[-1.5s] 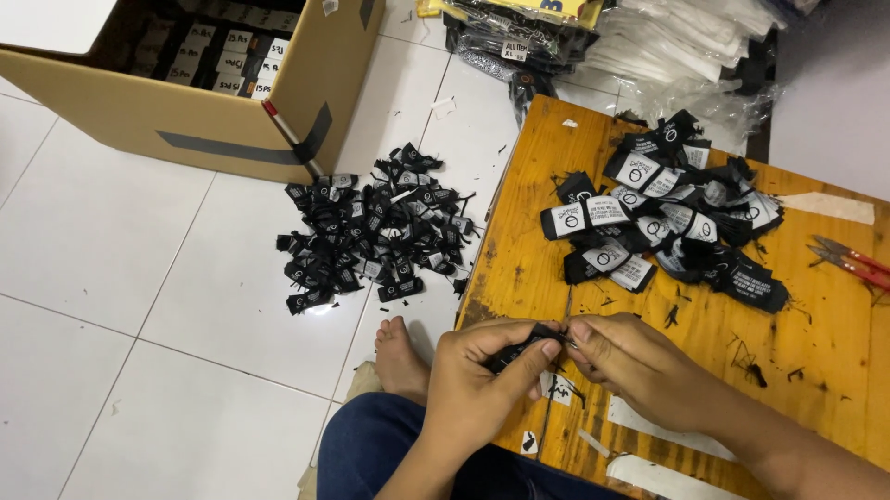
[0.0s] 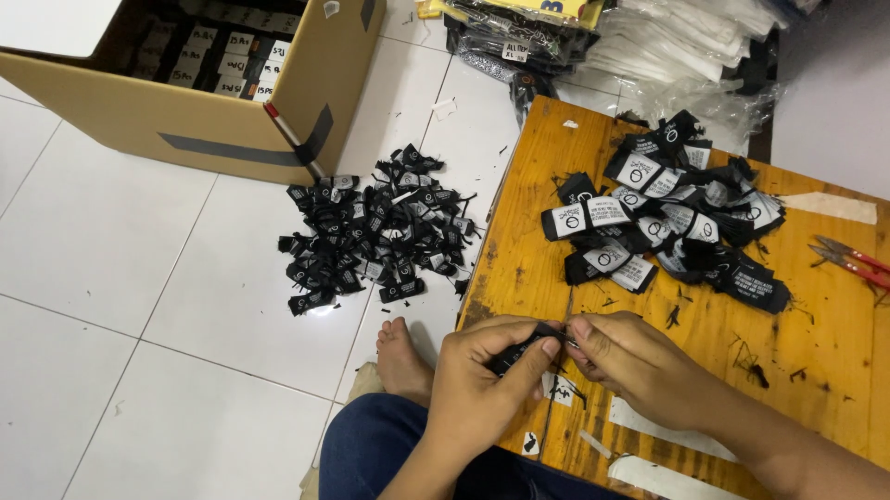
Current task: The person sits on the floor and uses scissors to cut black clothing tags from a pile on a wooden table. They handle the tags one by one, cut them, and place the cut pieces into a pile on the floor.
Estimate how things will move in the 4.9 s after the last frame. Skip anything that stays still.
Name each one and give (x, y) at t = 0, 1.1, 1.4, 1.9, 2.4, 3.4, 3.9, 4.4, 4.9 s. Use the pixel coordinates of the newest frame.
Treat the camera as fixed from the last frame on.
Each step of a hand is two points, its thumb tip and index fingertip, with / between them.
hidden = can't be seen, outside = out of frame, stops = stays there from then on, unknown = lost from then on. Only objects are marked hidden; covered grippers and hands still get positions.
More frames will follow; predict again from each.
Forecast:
bundle of black clothing tags: (524, 347) (521, 345) (534, 339) (541, 345) (548, 341) (558, 346) (556, 354) (553, 358) (536, 357)
small black thread snips: (574, 344) (573, 332) (613, 305) (623, 369) (627, 330) (636, 338) (635, 356) (633, 363) (633, 342)
left hand: (557, 341)/(564, 338) (548, 340)/(559, 344) (535, 335)/(559, 319) (537, 336)/(549, 298) (550, 352)/(529, 275) (560, 354)/(558, 337) (570, 365)/(571, 327) (555, 377)/(560, 329) (559, 359)/(577, 365)
right hand: (571, 323)/(591, 377) (580, 320)/(593, 369) (618, 326)/(589, 335) (559, 377)/(555, 360) (566, 343)/(576, 330) (574, 345)/(578, 323) (573, 354)/(574, 344) (568, 371)/(572, 354) (584, 344)/(570, 333)

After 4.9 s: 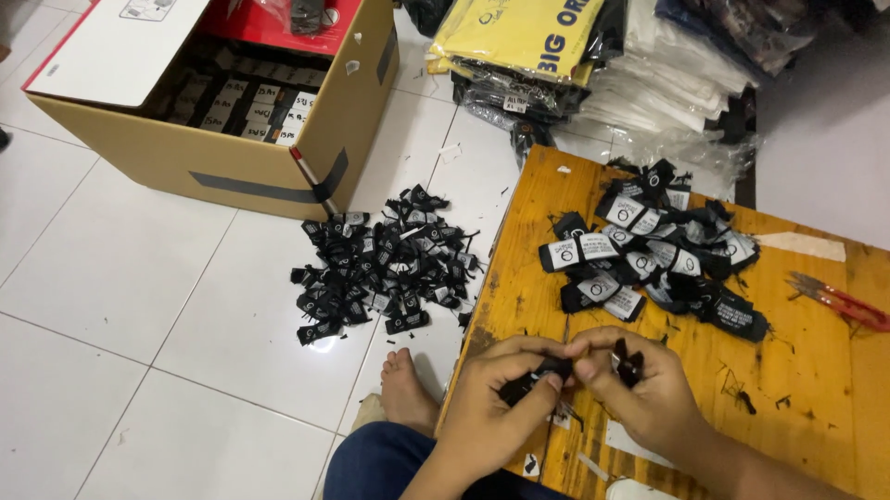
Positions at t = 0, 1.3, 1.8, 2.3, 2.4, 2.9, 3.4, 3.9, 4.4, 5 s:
bundle of black clothing tags: (537, 376) (520, 363) stops
small black thread snips: (626, 364) (578, 352) (569, 361) (565, 358) stops
left hand: (557, 376)/(574, 382) (543, 359)/(544, 358) (541, 359)/(540, 357) (543, 360)/(546, 357) (542, 358)/(546, 355) (542, 359)/(547, 356) stops
right hand: (581, 365)/(568, 356) (588, 335)/(567, 383) (573, 348)/(583, 396) (573, 350)/(592, 398) stops

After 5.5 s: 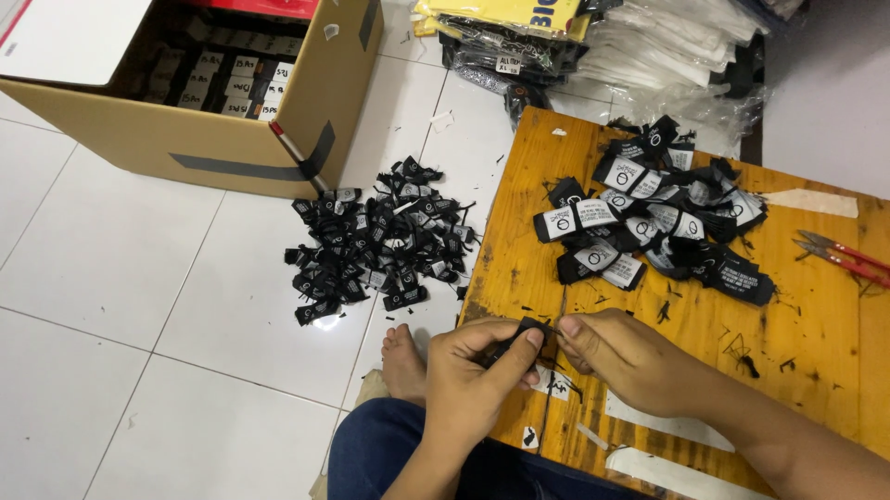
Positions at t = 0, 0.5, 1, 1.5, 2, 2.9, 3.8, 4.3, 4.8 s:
bundle of black clothing tags: (517, 340) (519, 341) (521, 344) (519, 347) (519, 346) (535, 350) (541, 338) (549, 349) (533, 351)
small black thread snips: (558, 332) (560, 334) (560, 335) (560, 335) (561, 329) (605, 348) (620, 336) (621, 331) (618, 328)
left hand: (539, 336)/(542, 338) (540, 337)/(545, 340) (547, 339)/(553, 347) (547, 341)/(551, 345) (546, 342)/(551, 341) (531, 325)/(550, 313) (546, 349)/(527, 300) (552, 347)/(560, 334) (551, 347)/(559, 342)
right hand: (564, 321)/(585, 372) (562, 321)/(586, 372) (561, 321)/(586, 373) (562, 321)/(589, 371) (568, 315)/(587, 370) (551, 367)/(550, 363) (555, 334)/(564, 321) (561, 338)/(559, 300) (563, 341)/(559, 341)

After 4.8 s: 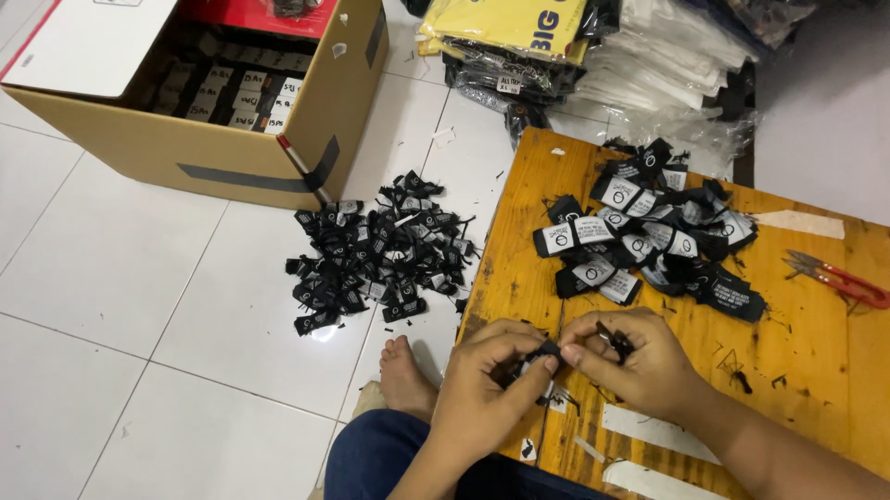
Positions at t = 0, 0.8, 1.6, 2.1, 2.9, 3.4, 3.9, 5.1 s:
bundle of black clothing tags: (534, 362) (515, 347) (519, 347) (519, 348) (521, 348) (523, 350) stops
small black thread snips: (616, 342) (560, 340) (558, 342) (558, 340) (560, 342) stops
left hand: (552, 359)/(559, 354) (533, 341)/(535, 331) (536, 343)/(540, 338) (536, 341)/(541, 336) (540, 347)/(542, 338) (544, 348)/(546, 342) (543, 347)/(545, 342) (549, 352)/(551, 347)
right hand: (563, 354)/(559, 353) (571, 330)/(580, 378) (566, 333)/(587, 381) (568, 330)/(587, 379) (564, 328)/(594, 382) stops

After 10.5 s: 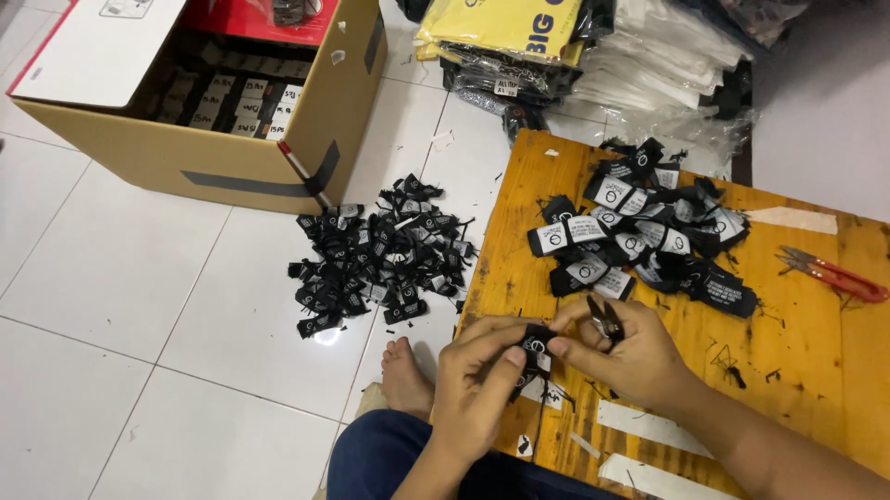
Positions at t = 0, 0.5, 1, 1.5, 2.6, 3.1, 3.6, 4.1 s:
small black thread snips: (605, 321) (611, 348) (614, 339) (612, 346) (610, 322) (628, 299) (607, 323) (618, 319)
left hand: (524, 346)/(544, 330) (529, 344)/(522, 308) (542, 352)/(523, 314) (542, 351)/(545, 331) (539, 351)/(538, 349) (535, 350)/(537, 351) (545, 354)/(544, 356) (533, 346)/(528, 356)
right hand: (554, 344)/(556, 332) (556, 363)/(558, 353) (552, 342)/(557, 327) (555, 351)/(549, 325) (568, 333)/(560, 337) (600, 303)/(586, 325) (559, 339)/(554, 341) (574, 322)/(573, 330)

